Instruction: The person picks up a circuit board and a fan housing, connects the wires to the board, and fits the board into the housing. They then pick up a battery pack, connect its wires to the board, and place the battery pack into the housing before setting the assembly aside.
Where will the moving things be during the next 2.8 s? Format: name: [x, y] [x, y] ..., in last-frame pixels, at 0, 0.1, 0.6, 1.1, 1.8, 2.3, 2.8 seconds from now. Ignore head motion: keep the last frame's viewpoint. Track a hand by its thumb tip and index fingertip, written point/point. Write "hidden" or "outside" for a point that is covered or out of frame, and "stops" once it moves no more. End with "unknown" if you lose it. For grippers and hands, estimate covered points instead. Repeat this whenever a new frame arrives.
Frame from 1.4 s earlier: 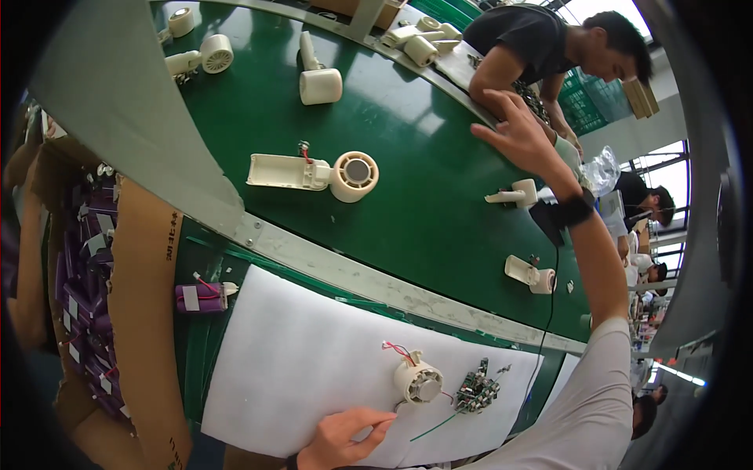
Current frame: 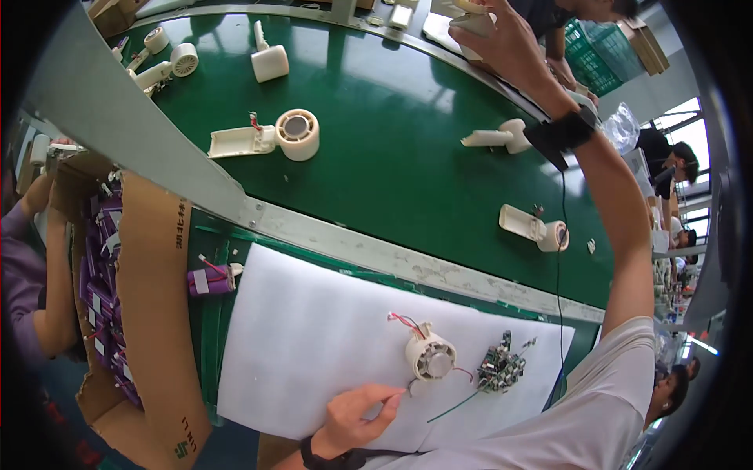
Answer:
cream fan housing with handle: [473, 28] [513, 53] [568, 402] [543, 405] [509, 425] [524, 442] [491, 424]
cream fan housing with handle: hidden [474, 22] [571, 384] [539, 386] [560, 401] stops
green circuit board strip: [475, 394] [475, 394] [475, 394] [475, 394] [499, 362] [479, 362] [473, 357]
left hand: [393, 396]/[394, 390] [391, 395]/[393, 391] [400, 394]/[401, 389] [486, 403]/[499, 393] [487, 379]/[485, 366] [471, 386]/[480, 377] [463, 398]/[474, 389]
right hand: [458, 32]/[481, 7] [501, 74]/[521, 32] [539, 416]/[560, 415] [515, 420]/[532, 407] [491, 453]/[512, 440] [541, 453]/[532, 428] [519, 414]/[516, 397]

